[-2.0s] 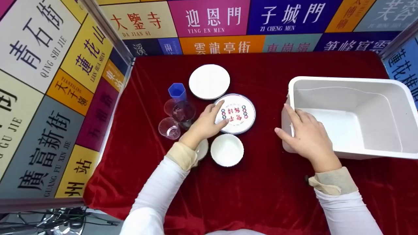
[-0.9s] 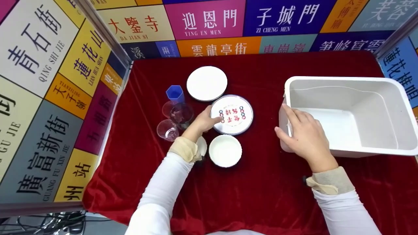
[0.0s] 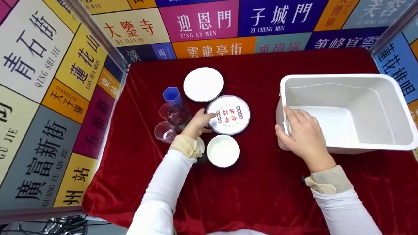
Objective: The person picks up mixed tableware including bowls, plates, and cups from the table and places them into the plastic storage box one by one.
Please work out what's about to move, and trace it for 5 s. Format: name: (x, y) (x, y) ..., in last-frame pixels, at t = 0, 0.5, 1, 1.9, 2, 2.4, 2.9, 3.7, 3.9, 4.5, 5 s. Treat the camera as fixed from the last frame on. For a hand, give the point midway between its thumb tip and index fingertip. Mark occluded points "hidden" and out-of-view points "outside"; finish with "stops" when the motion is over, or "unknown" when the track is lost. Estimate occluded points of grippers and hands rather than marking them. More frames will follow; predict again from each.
blue-rimmed plate with red characters: (229, 115) (229, 115) (228, 115) (230, 115) (231, 114) (231, 113) (234, 111) (238, 108) (240, 107) (247, 109) (256, 112)
left hand: (214, 109) (215, 111) (215, 114) (218, 115) (218, 115) (219, 115) (221, 112) (223, 108) (223, 108) (229, 108) (235, 109)
right hand: (285, 114) (287, 122) (289, 132) (289, 135) (289, 135) (290, 136) (289, 133) (288, 132) (289, 131) (293, 124) (295, 118)

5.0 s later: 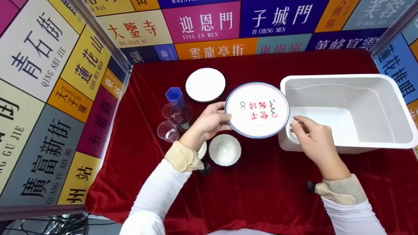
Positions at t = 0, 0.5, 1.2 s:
blue-rimmed plate with red characters: (257, 110) (265, 112) (268, 111)
left hand: (237, 108) (244, 108) (246, 108)

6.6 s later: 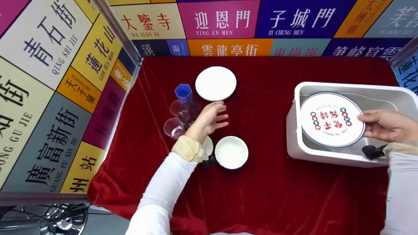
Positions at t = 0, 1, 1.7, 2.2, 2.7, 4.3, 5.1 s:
blue-rimmed plate with red characters: (332, 119) (330, 122) (328, 124) (326, 128) (322, 135) (318, 135) (318, 136)
right hand: (358, 114) (352, 116) (349, 117) (346, 120) (340, 127) (339, 123) (340, 121)

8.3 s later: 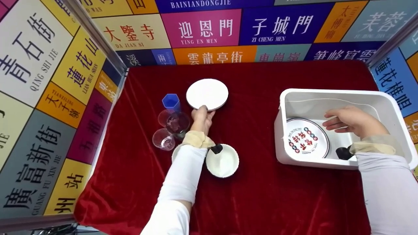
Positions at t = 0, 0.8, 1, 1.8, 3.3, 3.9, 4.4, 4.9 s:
plain white plate with dark rim: (207, 95) (215, 91) (217, 87) (228, 82) (268, 89) (283, 102) (287, 107) (292, 110)
left hand: (208, 104) (214, 99) (216, 97) (223, 92) (249, 98) (263, 105) (267, 110) (271, 109)
right hand: (328, 111) (327, 109) (324, 110) (322, 107) (315, 94) (313, 92) (313, 98) (317, 104)

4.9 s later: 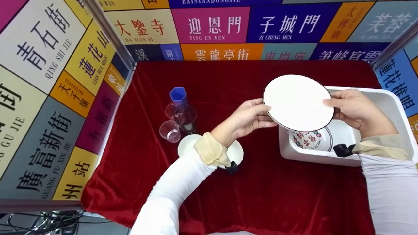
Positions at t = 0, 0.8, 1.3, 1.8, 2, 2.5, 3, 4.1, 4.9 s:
plain white plate with dark rim: (298, 103) (307, 109) (316, 111) (323, 116) (325, 118) (326, 118) (324, 121) (321, 127) (318, 132)
left hand: (277, 102) (267, 100) (253, 98) (249, 101) (247, 105) (244, 108) (243, 109) (242, 118) (241, 121)
right hand: (322, 99) (330, 104) (341, 106) unknown

